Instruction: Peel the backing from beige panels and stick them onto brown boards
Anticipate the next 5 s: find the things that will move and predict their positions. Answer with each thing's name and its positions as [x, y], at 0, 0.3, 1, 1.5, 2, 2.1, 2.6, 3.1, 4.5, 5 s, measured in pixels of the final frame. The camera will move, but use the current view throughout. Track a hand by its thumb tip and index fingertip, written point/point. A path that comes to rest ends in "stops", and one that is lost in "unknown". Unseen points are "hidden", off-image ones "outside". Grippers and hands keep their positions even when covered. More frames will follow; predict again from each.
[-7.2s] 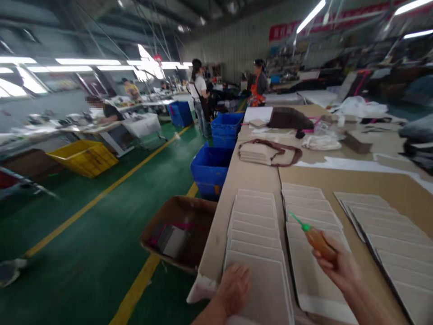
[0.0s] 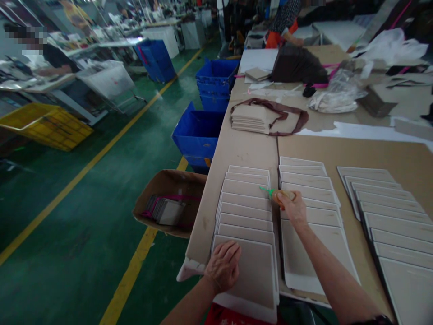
amber glue bottle with green nozzle: [281, 196] [263, 193] [245, 188] [268, 199] [290, 220] [289, 218] [279, 215] [255, 207] [296, 234] [279, 228]
right hand: [279, 194]/[286, 195] [261, 192]/[269, 192] [242, 187]/[249, 187] [269, 195]/[268, 195] [289, 217]/[296, 219] [287, 215]/[296, 217] [276, 213]/[285, 213] [251, 206]/[260, 204] [294, 231]/[303, 232] unknown

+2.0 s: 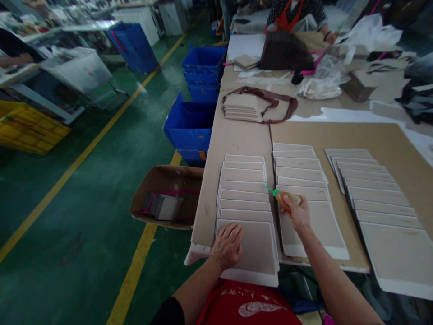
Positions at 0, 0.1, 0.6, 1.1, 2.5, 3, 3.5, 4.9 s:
amber glue bottle with green nozzle: [285, 199] [284, 197] [275, 196] [253, 191] [291, 210] [276, 207] [263, 203] [295, 227]
right hand: [284, 196]/[291, 197] [283, 195]/[290, 196] [273, 194]/[280, 194] [249, 189]/[257, 188] [289, 207]/[297, 208] unknown

